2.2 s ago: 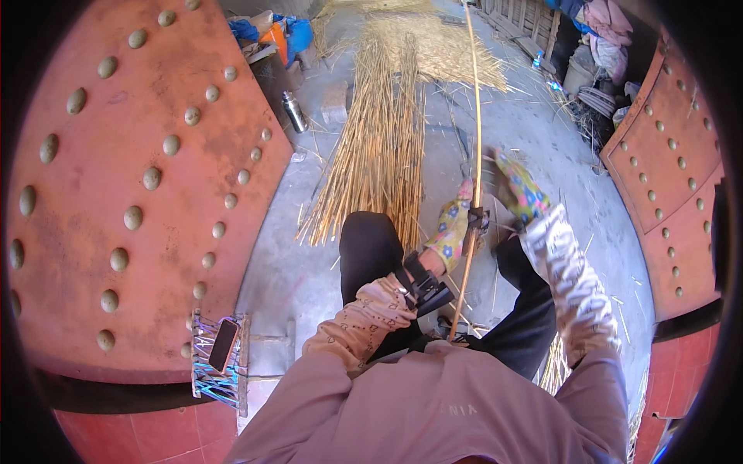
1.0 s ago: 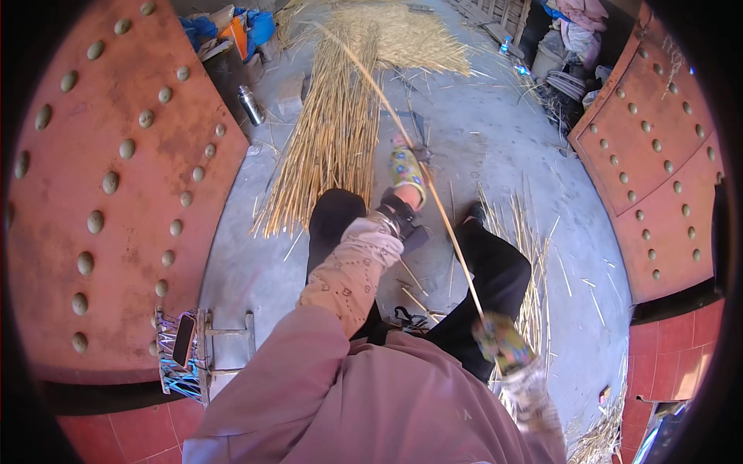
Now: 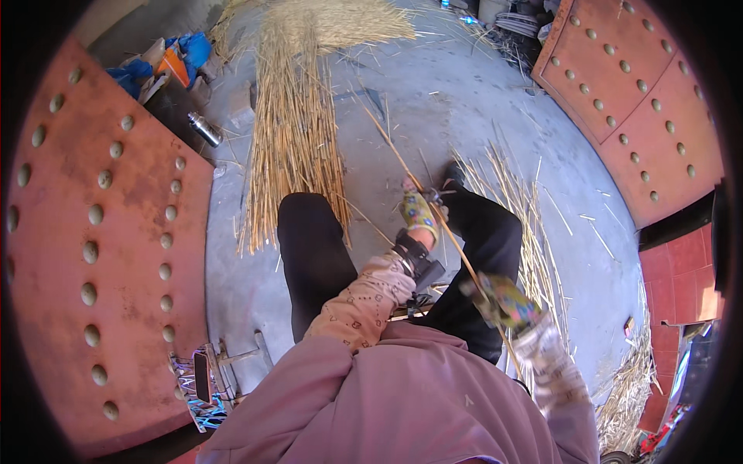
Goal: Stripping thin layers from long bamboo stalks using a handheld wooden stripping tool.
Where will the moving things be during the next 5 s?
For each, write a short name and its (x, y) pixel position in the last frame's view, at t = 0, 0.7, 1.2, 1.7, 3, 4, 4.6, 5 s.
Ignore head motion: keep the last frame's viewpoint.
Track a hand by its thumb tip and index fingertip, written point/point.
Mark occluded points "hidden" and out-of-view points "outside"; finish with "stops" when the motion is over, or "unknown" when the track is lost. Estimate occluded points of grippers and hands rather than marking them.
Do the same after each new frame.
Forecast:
wooden stripping tool: (427, 197) (461, 199) (442, 172) (389, 128) (252, 180) (294, 178) (370, 265) (352, 270)
long bamboo stalk: (435, 215) (457, 203) (467, 239) (444, 222) hidden hidden hidden hidden
long bamboo stalk: hidden hidden hidden hidden (339, 205) (349, 127) (359, 111) (358, 142)
left hand: (402, 177)/(426, 192) (435, 177)/(457, 196) (431, 150)/(446, 169) (397, 142)/(383, 119) (240, 170)/(258, 170) (272, 159)/(296, 174) (347, 231)/(375, 247) (336, 236)/(360, 256)
right hand: (481, 286)/(472, 292) (481, 269)/(473, 275) (490, 320)/(480, 313) (486, 325)/(475, 308) (369, 232)/(371, 233) (386, 197)/(390, 199) (363, 134)/(362, 139) (363, 101)/(362, 111)

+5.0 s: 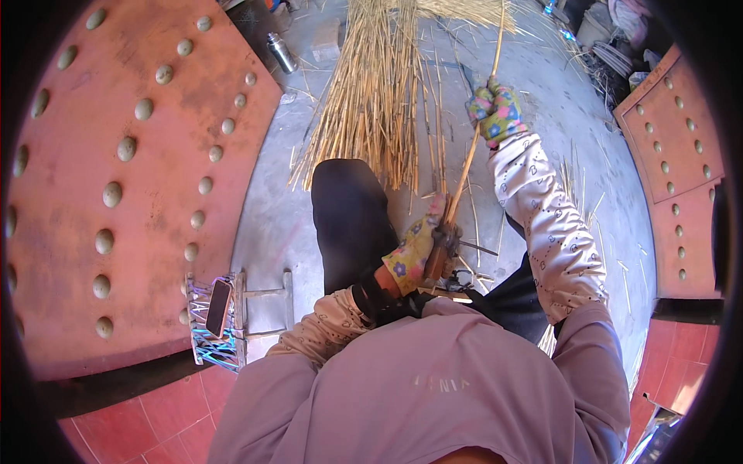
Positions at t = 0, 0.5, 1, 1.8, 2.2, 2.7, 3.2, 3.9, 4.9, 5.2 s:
wooden stripping tool: (442, 241) (465, 222) (504, 147) (527, 149) (518, 134) (554, 142) (558, 162) (578, 203) (443, 99) (417, 122)
long bamboo stalk: (483, 116) (487, 120) (495, 83) (529, 145) (542, 255) (555, 267) (555, 229) (580, 202) hidden hidden
left hand: (438, 202)/(454, 229) (454, 178)/(468, 208) (491, 113)/(506, 139) (518, 152)/(529, 158) (527, 122)/(532, 129) (571, 161)/(570, 170) (571, 165)/(568, 175) (573, 167)/(573, 188) (429, 71)/(444, 88) (399, 95)/(412, 109)
right hand: (490, 79)/(487, 88) (479, 102)/(473, 103) (515, 181)/(504, 184) (549, 232)/(543, 222) (545, 338)/(538, 330) (539, 342)/(533, 335) (539, 300)/(536, 290) (566, 291)/(555, 293) (589, 302)/(595, 293) (526, 197)/(522, 188)

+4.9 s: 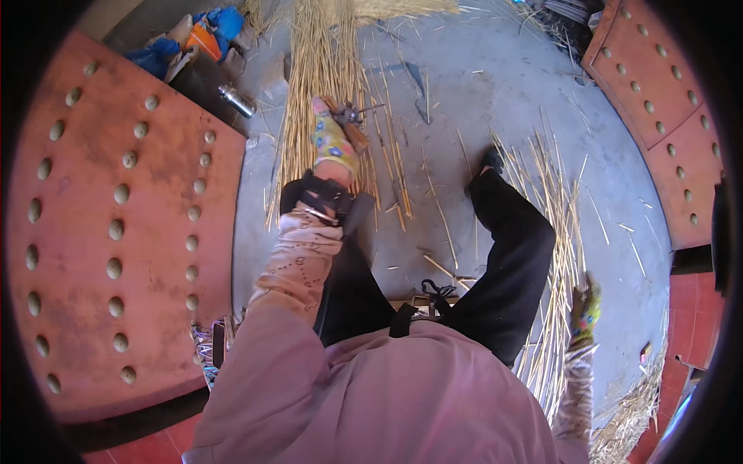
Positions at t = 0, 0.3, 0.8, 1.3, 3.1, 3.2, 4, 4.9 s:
wooden stripping tool: (347, 121) (329, 152) (295, 174) (341, 190) (372, 193) (353, 189) (356, 147) (378, 150)
long bamboo stalk: (391, 128) (391, 128) (390, 135) (361, 88) (346, 98) (315, 106) (325, 141) (337, 146)
left hand: (323, 100)/(346, 108) (306, 132)/(321, 141) (277, 160)/(304, 168) (320, 166)/(343, 174) (323, 171)/(354, 189) (325, 165)/(356, 182) (323, 132)/(351, 140) (351, 162)/(363, 149)
right hand: (579, 288)/(585, 276) (477, 190)/(472, 181) (416, 214)/(420, 209) (399, 193)/(390, 189) (427, 173)/(418, 183) (415, 197)/(409, 212) (432, 284)/(433, 288) (464, 266)/(460, 267)

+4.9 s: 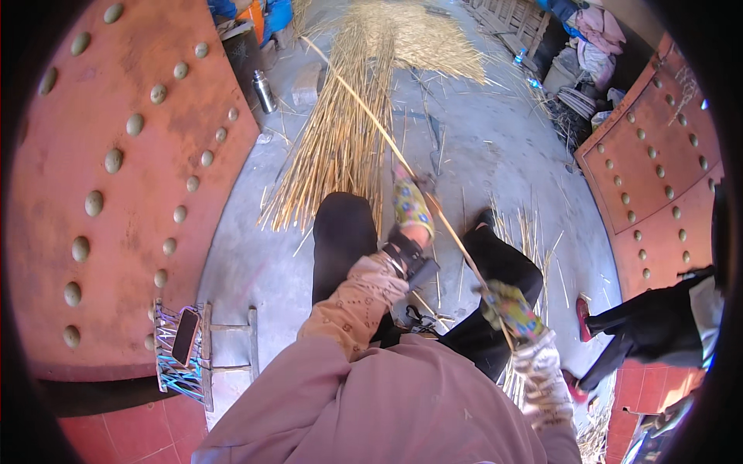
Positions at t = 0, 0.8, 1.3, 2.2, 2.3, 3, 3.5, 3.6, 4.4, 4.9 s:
wooden stripping tool: (423, 186) (431, 197) (388, 154) (386, 167) (393, 175) (444, 247) (426, 265) (413, 258) (383, 286) (404, 283)
long bamboo stalk: (406, 168) (433, 202) (566, 293) hidden hidden hidden hidden hidden hidden hidden
long bamboo stalk: hidden hidden (419, 185) (414, 163) (411, 148) (452, 179) (432, 204) (420, 212) (395, 204) (417, 160)
left hand: (394, 188)/(410, 180) (401, 181)/(422, 192) (364, 131)/(381, 145) (371, 148)/(385, 157) (376, 158)/(394, 171) (445, 228)/(450, 229) (422, 238)/(429, 257) (405, 243)/(413, 258) (378, 269)/(388, 277) (396, 250)/(405, 270)
right hand: (488, 295)/(480, 297) (472, 280)/(461, 285) (564, 334)/(568, 323) (401, 269)/(398, 266) (411, 246)/(405, 243) (449, 308)/(436, 303) (435, 270)/(427, 260) (420, 242)/(409, 237) (394, 213)/(389, 222) (407, 190)/(401, 197)

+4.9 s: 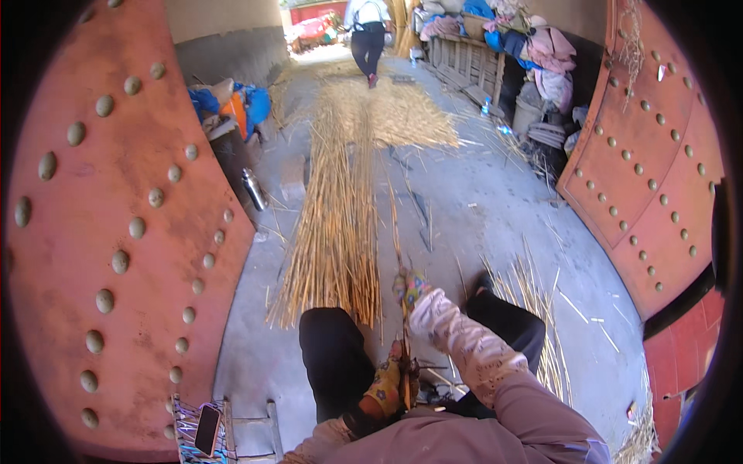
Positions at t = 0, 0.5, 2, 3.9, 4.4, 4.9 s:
wooden stripping tool: (407, 369) (429, 313) (489, 293) (470, 276) (495, 275) (512, 292)
long bamboo stalk: (398, 255) (408, 265) (501, 279) (496, 280) (514, 265) (534, 263)
left hand: (395, 341)/(407, 356) (420, 294)/(435, 312) (472, 281)/(486, 293) (452, 269)/(467, 276) (483, 264)/(494, 277) (504, 278)/(512, 294)
right hand: (395, 277)/(391, 284) (466, 321)/(458, 327) (544, 437)/(531, 442) (533, 420)/(528, 430) (532, 411)/(522, 417) (536, 375)/(522, 381)

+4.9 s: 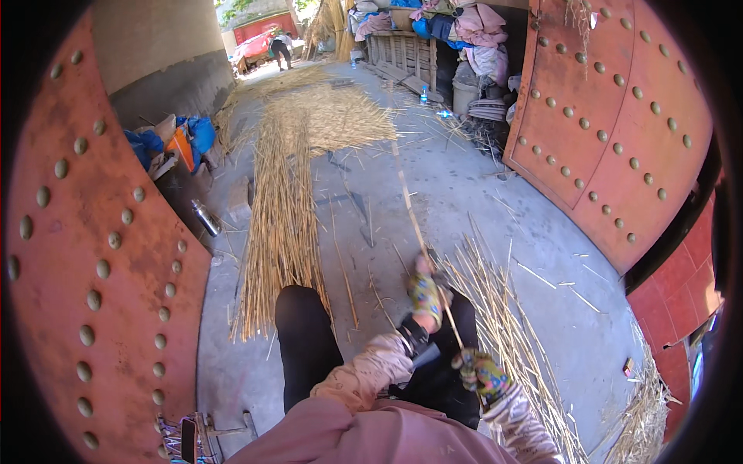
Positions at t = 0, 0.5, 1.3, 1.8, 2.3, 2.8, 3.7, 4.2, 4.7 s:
wooden stripping tool: (435, 274) (415, 271) (233, 265) (204, 273) (241, 257) (248, 268) (348, 343) (351, 347) (363, 355)
long bamboo stalk: (420, 241) (403, 255) (354, 295) (529, 297) hidden hidden hidden hidden hidden
long bamboo stalk: (345, 273) (345, 273) (345, 273) (345, 273) (345, 273) (340, 253) (353, 265) (368, 254) (405, 195)
left hand: (422, 261)/(437, 276) (395, 255)/(413, 267) (209, 257)/(225, 255) (183, 266)/(196, 266) (223, 252)/(243, 256) (233, 255)/(256, 259) (341, 316)/(356, 332) (339, 322)/(353, 333) (361, 340)/(370, 339)
right hand: (476, 357)/(463, 365) (462, 345)/(454, 346) (501, 329)/(495, 329) (528, 300)/(525, 304) (379, 298)/(375, 296) (358, 319)/(362, 315) (387, 321)/(383, 323) (377, 302)/(379, 309) (401, 224)/(393, 227)

